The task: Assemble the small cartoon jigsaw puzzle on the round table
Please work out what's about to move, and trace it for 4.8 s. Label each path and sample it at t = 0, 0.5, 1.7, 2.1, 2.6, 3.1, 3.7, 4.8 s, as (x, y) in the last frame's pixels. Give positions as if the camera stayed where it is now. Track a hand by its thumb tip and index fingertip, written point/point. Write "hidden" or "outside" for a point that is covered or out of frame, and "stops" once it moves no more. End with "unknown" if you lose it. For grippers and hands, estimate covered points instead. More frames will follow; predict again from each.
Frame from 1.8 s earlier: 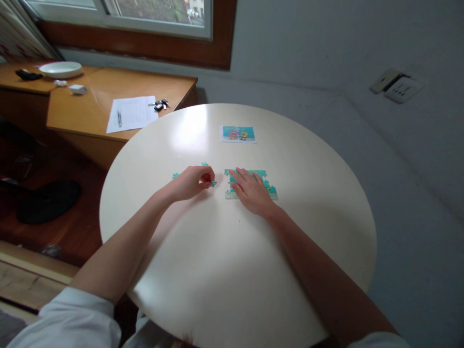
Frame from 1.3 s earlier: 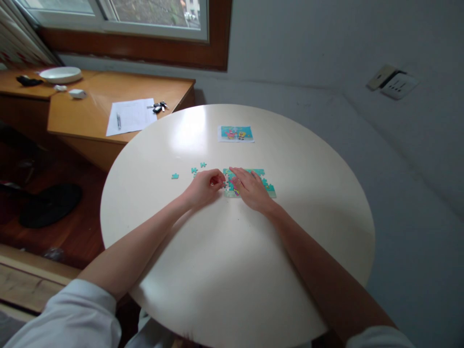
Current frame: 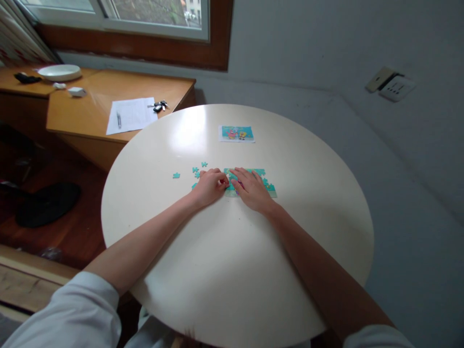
turquoise jigsaw piece: (229, 184) (228, 185) (210, 178) stops
left hand: (224, 183)/(227, 186) (226, 189)/(226, 189) (201, 169)/(205, 169) (195, 163)/(196, 158) (206, 170)/(201, 161) (217, 177)/(211, 163) (207, 163)/(207, 166) (200, 175)/(199, 173)

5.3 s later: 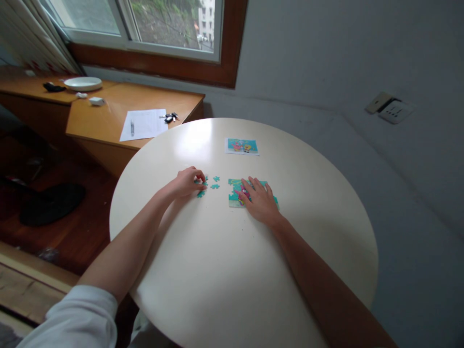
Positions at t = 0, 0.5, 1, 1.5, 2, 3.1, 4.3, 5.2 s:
turquoise jigsaw piece: (204, 184) (204, 184) (205, 184) (207, 176) (211, 176) (213, 178) (217, 182) (228, 193)
left hand: (206, 187)/(204, 184) (206, 188)/(204, 184) (205, 187)/(203, 185) (210, 177)/(209, 175) (214, 176)/(209, 175) (213, 179)/(211, 178) (218, 186)/(218, 181) (233, 196)/(229, 192)

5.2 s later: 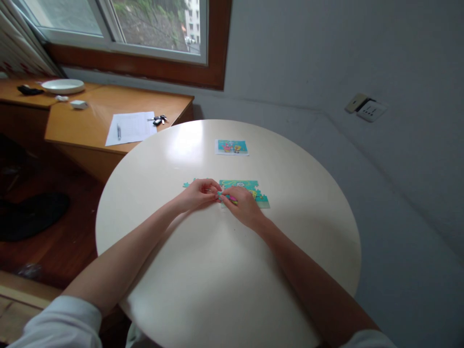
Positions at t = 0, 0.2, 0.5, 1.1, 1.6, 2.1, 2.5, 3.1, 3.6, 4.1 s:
turquoise jigsaw piece: (220, 194) (220, 195) (220, 194) (221, 193) (222, 193) (222, 192) (226, 191) (261, 185) stops
right hand: (221, 196)/(218, 199) (221, 196)/(219, 198) (222, 196)/(220, 197) (223, 196)/(221, 197) (223, 197)/(220, 196) (224, 194)/(221, 197) (227, 189)/(226, 195) (261, 180)/(263, 188) (257, 183)/(263, 191) (260, 180)/(263, 187)

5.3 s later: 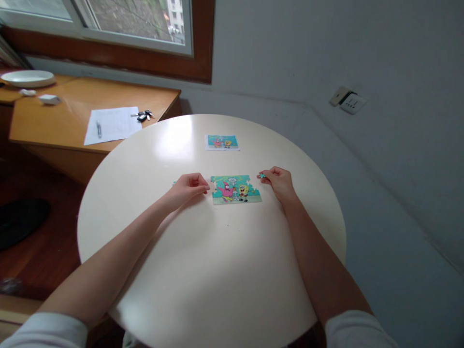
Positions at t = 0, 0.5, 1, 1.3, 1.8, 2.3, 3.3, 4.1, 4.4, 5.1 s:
left hand: (213, 189)/(205, 189) (212, 189)/(204, 190) (213, 189)/(204, 190) (211, 185)/(202, 186) (182, 164)/(177, 165) (178, 170)/(178, 172) (178, 185)/(177, 181) (178, 186)/(177, 185) (179, 186)/(176, 184) (184, 181)/(181, 180)
right hand: (260, 170)/(267, 177) (258, 170)/(264, 176) (257, 171)/(264, 177) (257, 172)/(263, 177) (256, 172)/(261, 175) (258, 175)/(258, 175) stops

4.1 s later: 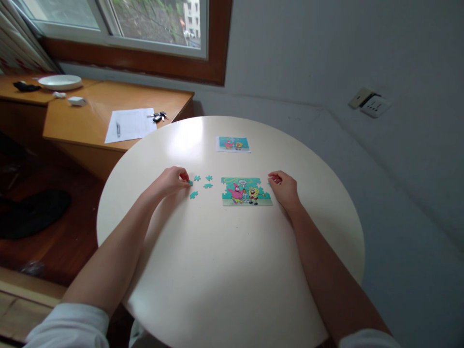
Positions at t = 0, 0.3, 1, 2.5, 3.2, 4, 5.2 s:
turquoise jigsaw piece: (190, 183) (190, 183) (193, 179) (261, 179) stops
left hand: (188, 185)/(187, 184) (189, 185)/(186, 184) (194, 181)/(191, 180) (225, 193)/(223, 197) stops

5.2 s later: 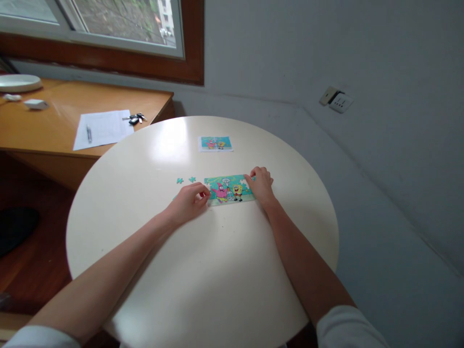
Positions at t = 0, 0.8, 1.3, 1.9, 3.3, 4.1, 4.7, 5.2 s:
left hand: (207, 196)/(208, 200) (170, 172)/(175, 173) (177, 181)/(179, 178) stops

